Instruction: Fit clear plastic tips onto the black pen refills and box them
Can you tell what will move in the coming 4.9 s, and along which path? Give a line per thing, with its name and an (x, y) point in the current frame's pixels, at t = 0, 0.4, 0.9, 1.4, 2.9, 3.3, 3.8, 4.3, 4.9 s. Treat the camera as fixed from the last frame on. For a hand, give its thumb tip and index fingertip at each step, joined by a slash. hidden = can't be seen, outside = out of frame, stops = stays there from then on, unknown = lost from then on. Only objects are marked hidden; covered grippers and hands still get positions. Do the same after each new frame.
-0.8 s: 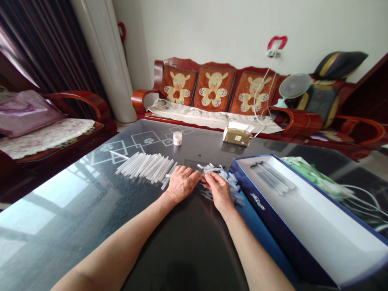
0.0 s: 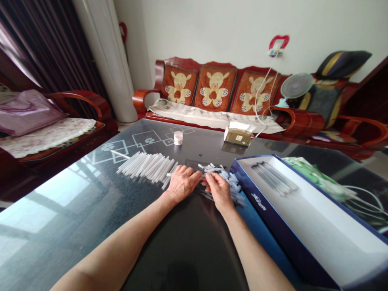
translucent plastic pen: (186, 176) (186, 176) (187, 176) (186, 176) (183, 175) (183, 174) (178, 173) stops
right hand: (206, 174)/(204, 175) (207, 174)/(205, 177) (206, 174)/(205, 177) (206, 176)/(206, 174) (212, 176)/(208, 173) (212, 174)/(210, 175) (207, 179)/(203, 174) (218, 175)/(215, 174) (207, 179)/(204, 177)

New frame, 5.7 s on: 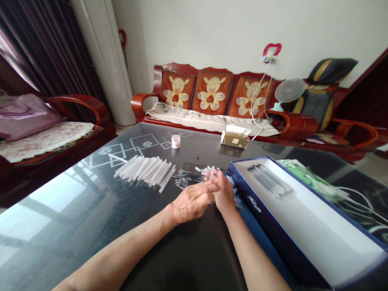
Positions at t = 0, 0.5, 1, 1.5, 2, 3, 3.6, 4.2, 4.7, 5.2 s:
translucent plastic pen: (211, 177) (202, 175) (199, 179) (186, 179) (170, 178) (163, 169) hidden hidden hidden hidden
translucent plastic pen: hidden hidden hidden hidden hidden hidden (269, 176) (259, 160) (202, 177) (183, 178)
left hand: (208, 198)/(214, 203) (197, 178)/(198, 174) (199, 181)/(197, 182) (194, 178)/(195, 174) (187, 173)/(190, 169) (181, 171)/(179, 174) (189, 174)/(189, 175) (191, 175)/(191, 173) (195, 180)/(198, 175) (200, 182)/(200, 178)
right hand: (220, 171)/(213, 171) (212, 174)/(213, 174) (215, 172)/(214, 173) (222, 177)/(221, 170) (212, 181)/(207, 176) (210, 183)/(204, 179) (259, 180)/(253, 180) (257, 158)/(259, 152) (211, 175)/(209, 171) (204, 177)/(203, 181)

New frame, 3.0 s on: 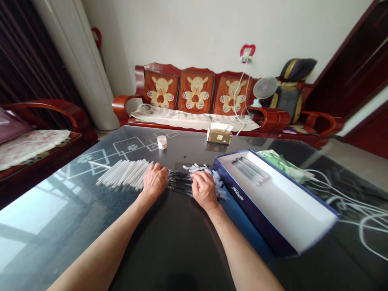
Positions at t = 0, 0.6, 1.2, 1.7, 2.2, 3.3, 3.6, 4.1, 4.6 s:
translucent plastic pen: hidden (250, 167) (239, 153) (188, 174) (170, 178) stops
left hand: (168, 171)/(167, 174) (175, 173)/(176, 174) (177, 174)/(178, 172) (181, 178)/(185, 173) (186, 180)/(187, 175) (185, 179)/(184, 177) stops
right hand: (196, 179)/(190, 176) (241, 171)/(237, 172) (237, 152)/(239, 146) (196, 172)/(195, 168) (190, 174)/(190, 178) (189, 175)/(188, 178) (189, 176)/(189, 175) (189, 175)/(188, 179) (190, 175)/(190, 176)

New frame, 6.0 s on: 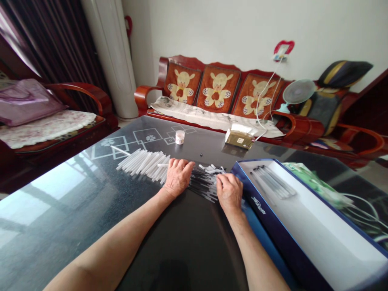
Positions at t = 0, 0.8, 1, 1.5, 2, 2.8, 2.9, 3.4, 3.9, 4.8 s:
translucent plastic pen: (174, 166) (197, 162) (201, 168) (202, 170) (205, 177) (180, 167) (174, 168) (165, 168) (163, 167) hidden
left hand: (191, 168)/(194, 164) (196, 161)/(193, 159) (195, 163)/(192, 161) (199, 175)/(203, 162) (207, 181)/(203, 181) (187, 166)/(184, 169) (182, 165)/(179, 168) (175, 168)/(176, 171) (177, 168)/(178, 171) (202, 176)/(202, 170)
right hand: (218, 178)/(217, 176) (222, 177)/(223, 167) (219, 177)/(216, 171) (219, 176)/(217, 174) (213, 173)/(211, 175) (216, 179)/(215, 177) (214, 180)/(214, 178) (217, 177)/(218, 170) (230, 176)/(228, 175) (225, 180)/(223, 176)

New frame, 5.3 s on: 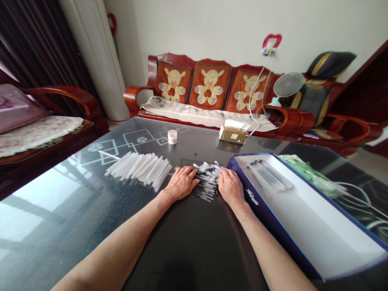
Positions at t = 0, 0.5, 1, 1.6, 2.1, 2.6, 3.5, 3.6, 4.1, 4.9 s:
translucent plastic pen: hidden hidden hidden hidden (267, 173) (264, 162) (186, 174) stops
right hand: (221, 175)/(218, 170) (221, 173)/(216, 167) (218, 183)/(210, 175) (210, 186)/(208, 179) (252, 164)/(248, 161) (260, 160)/(262, 149) (208, 174)/(208, 174) (207, 174)/(207, 175) (207, 175)/(208, 171) (206, 176)/(206, 172)

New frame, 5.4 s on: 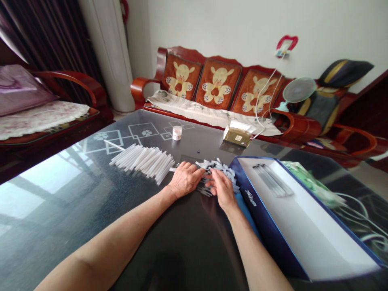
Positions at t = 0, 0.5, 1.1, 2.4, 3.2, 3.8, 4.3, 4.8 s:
translucent plastic pen: (187, 171) (186, 171) (186, 170) (189, 160) (208, 169) (206, 177) (201, 192) (157, 156)
left hand: (203, 175)/(203, 172) (202, 174)/(202, 171) (203, 174)/(201, 173) (197, 168)/(204, 166) (203, 170)/(201, 169) (210, 180)/(207, 180) (213, 180)/(206, 191) (165, 151)/(162, 154)
right hand: (212, 171)/(208, 171) (217, 173)/(217, 170) (221, 175)/(220, 170) (206, 179)/(203, 175) (225, 169)/(222, 167) (213, 170)/(209, 171) (232, 168)/(226, 169) (214, 175)/(212, 172)

